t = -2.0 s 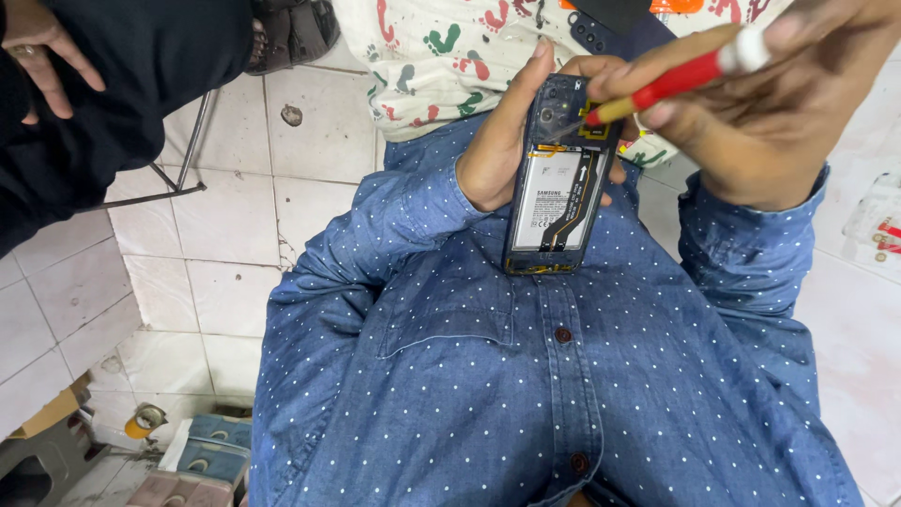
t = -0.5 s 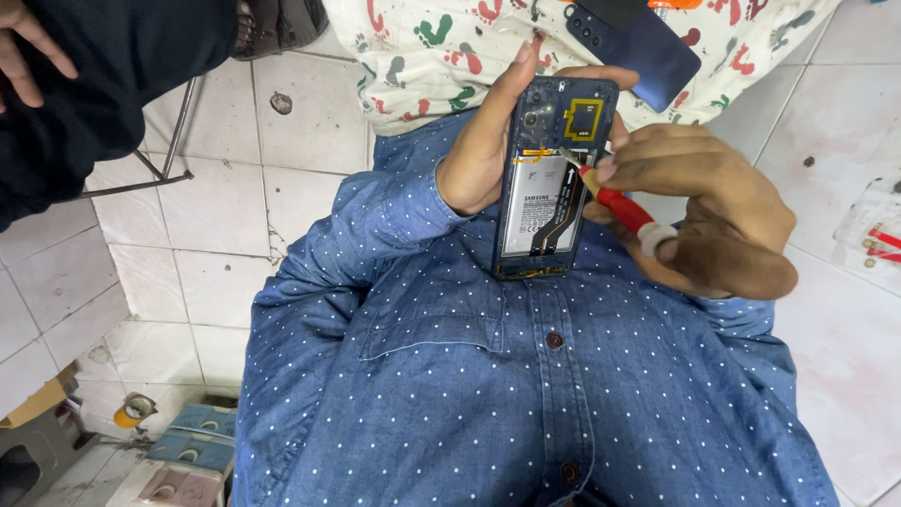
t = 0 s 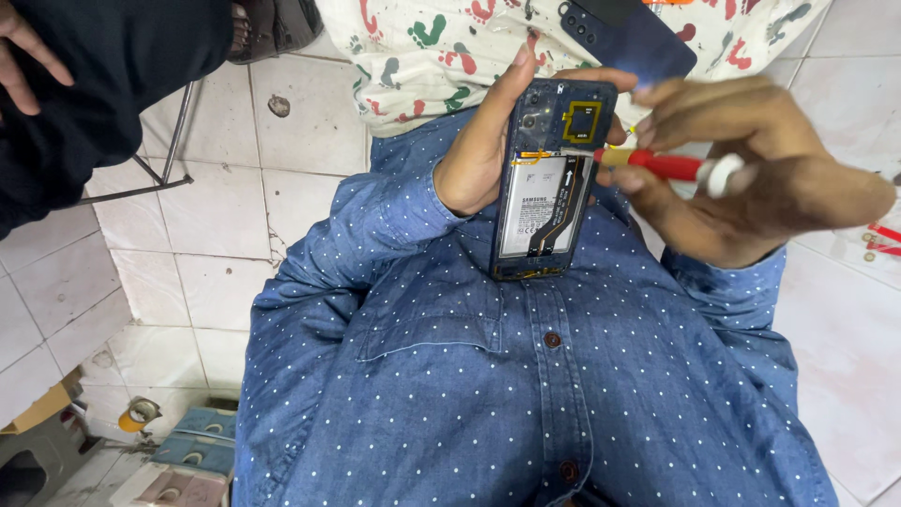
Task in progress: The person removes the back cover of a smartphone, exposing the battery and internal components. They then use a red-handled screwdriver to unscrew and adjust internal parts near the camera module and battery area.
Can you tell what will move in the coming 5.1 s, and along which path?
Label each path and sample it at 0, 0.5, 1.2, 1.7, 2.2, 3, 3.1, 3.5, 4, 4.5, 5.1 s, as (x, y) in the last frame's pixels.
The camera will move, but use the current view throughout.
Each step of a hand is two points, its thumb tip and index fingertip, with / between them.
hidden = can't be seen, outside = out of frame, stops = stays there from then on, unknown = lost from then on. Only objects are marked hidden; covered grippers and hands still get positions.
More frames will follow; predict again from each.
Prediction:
red-handled screwdriver: (653, 163) (655, 162) (654, 150) (658, 145) (665, 129) (715, 101) (707, 114) (666, 166) (675, 158) (674, 166) (669, 163)
right hand: (622, 187)/(758, 156) (625, 173)/(802, 132) (619, 177)/(809, 139) (616, 176)/(786, 146) (609, 171)/(736, 108) (697, 99)/(867, 25) (681, 120)/(845, 76) (654, 169)/(761, 165) (670, 174)/(769, 149) (672, 172)/(774, 165) (637, 178)/(731, 124)

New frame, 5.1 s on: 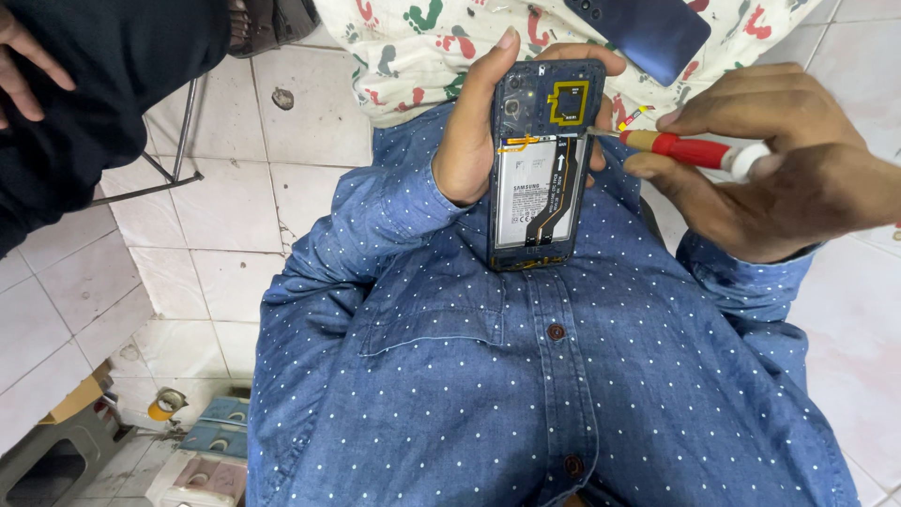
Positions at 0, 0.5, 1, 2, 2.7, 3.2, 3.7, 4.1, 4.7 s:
red-handled screwdriver: (676, 146) (680, 150) (673, 163) (676, 190) (691, 138) (683, 126) (688, 37) (701, 30) (747, 66)
left hand: (502, 32)/(608, 69) (504, 37)/(608, 76) (507, 38)/(610, 74) (506, 37)/(613, 79) (505, 33)/(615, 77) (502, 27)/(611, 69) (505, 28)/(617, 63) (497, 25)/(607, 47) (585, 122)/(578, 117)
right hand: (643, 163)/(741, 102) (650, 169)/(712, 123) (662, 205)/(650, 159) (656, 212)/(634, 156) (647, 168)/(703, 123) (665, 150)/(753, 83) (725, 24)/outside (738, 19)/outside (752, 70)/(761, 38)

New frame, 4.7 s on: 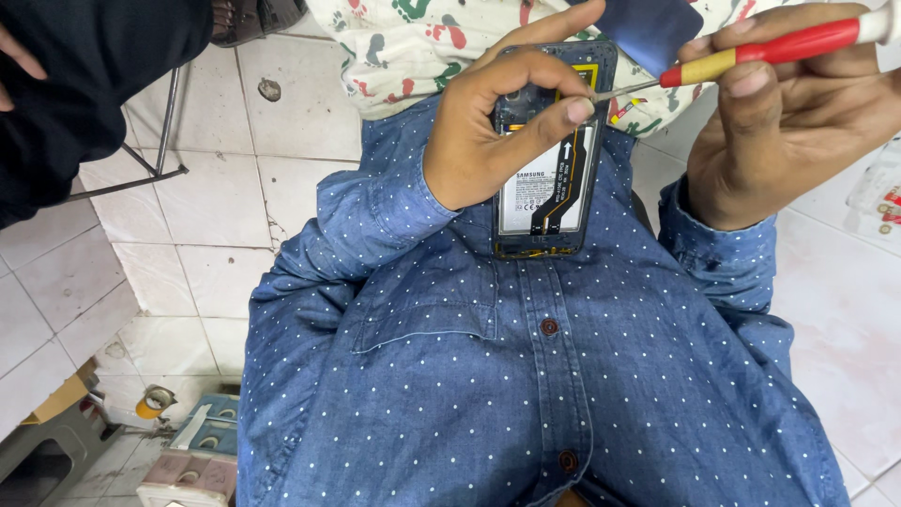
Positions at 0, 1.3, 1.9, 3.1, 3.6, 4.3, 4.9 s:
red-handled screwdriver: (746, 56) (767, 64) (691, 106) (741, 76) (746, 70) (754, 33) (769, 49)
left hand: (581, 115)/(574, 109) (578, 139)/(545, 15) (579, 142)/(548, 16) (583, 139)/(564, 25) (583, 136)/(570, 24) (578, 134)/(570, 24) (587, 126)/(582, 94)
right hand: (752, 61)/(761, 28) (749, 70)/(784, 44) (671, 96)/(721, 38) (707, 90)/(775, 32) (714, 72)/(811, 15) (691, 63)/outside (767, 65)/outside

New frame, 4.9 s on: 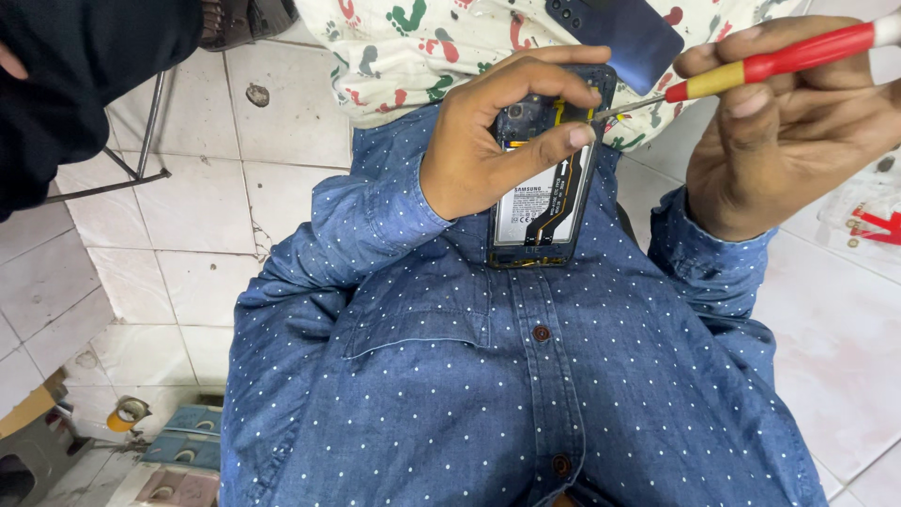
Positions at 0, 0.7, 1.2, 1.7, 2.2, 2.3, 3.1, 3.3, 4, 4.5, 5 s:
red-handled screwdriver: (753, 69) (728, 79) (724, 73) (703, 79) (705, 63) (710, 78) (687, 77) (693, 69) (723, 51) (730, 64) (714, 96)
left hand: (582, 137)/(578, 106) (575, 142)/(585, 75) (568, 144)/(540, 22) (566, 147)/(543, 24) (568, 147)/(548, 23) (568, 146)/(551, 20) (563, 142)/(549, 19) (563, 145)/(552, 19) (571, 141)/(554, 15) (579, 133)/(575, 90) (578, 138)/(591, 98)
right hand: (752, 84)/(839, 18) (705, 76)/(897, 34) (682, 76)/(853, 67) (665, 100)/(708, 47) (676, 81)/(823, 32) (678, 77)/(819, 37) (671, 87)/(783, 62) (678, 75)/(823, 51) (656, 96)/(849, 42) (739, 77)/outside (699, 100)/(871, 42)

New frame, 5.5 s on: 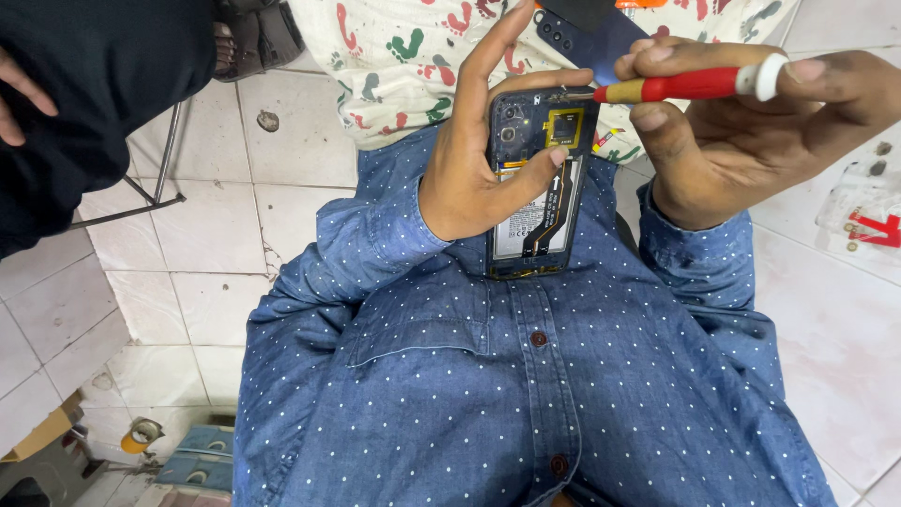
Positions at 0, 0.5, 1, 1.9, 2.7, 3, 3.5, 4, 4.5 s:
red-handled screwdriver: (666, 87) (635, 82) (606, 84) (588, 104) (593, 93) (595, 68) (606, 57) (610, 39) (608, 45)
left hand: (560, 150)/(509, 21) (560, 155)/(499, 23) (555, 159)/(497, 24) (553, 156)/(513, 11) (554, 160)/(516, 19) (559, 154)/(519, 22) (556, 151)/(519, 24) (567, 164)/(513, 41) (568, 163)/(510, 41)
right hand: (646, 97)/(799, 66) (606, 103)/(744, 67) (575, 127)/(685, 84) (565, 76)/(655, 39) (586, 99)/(674, 61) (574, 82)/(682, 40) (601, 67)/outside (626, 32)/outside (629, 23)/outside

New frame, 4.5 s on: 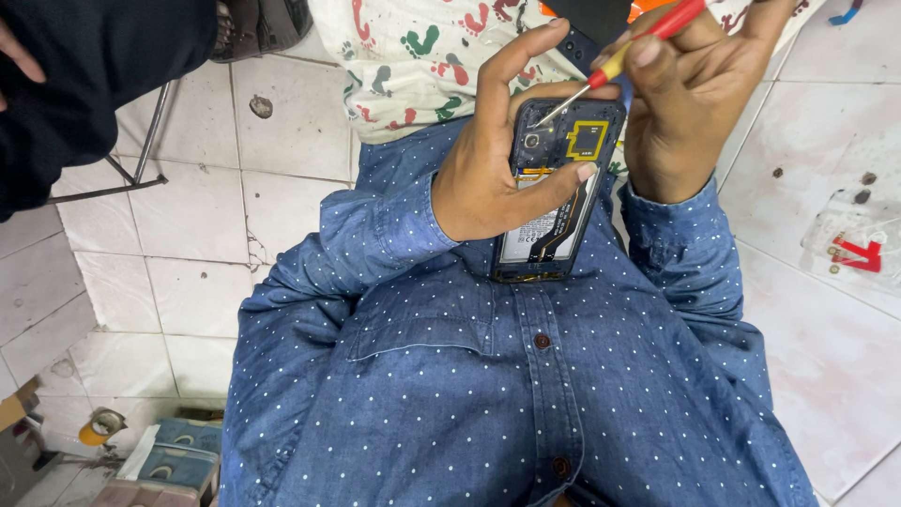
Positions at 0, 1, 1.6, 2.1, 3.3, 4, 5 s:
red-handled screwdriver: (628, 54) (622, 132) (610, 113) (616, 104) (643, 87) (632, 125) (676, 69)
left hand: (586, 168)/(541, 42) (563, 135)/(533, 38) stops
right hand: (654, 34)/outside (605, 123)/(707, 129) (599, 125)/(698, 101) (556, 138)/(699, 111) (629, 88)/(774, 57) (603, 140)/(587, 85) (651, 85)/(800, 11)

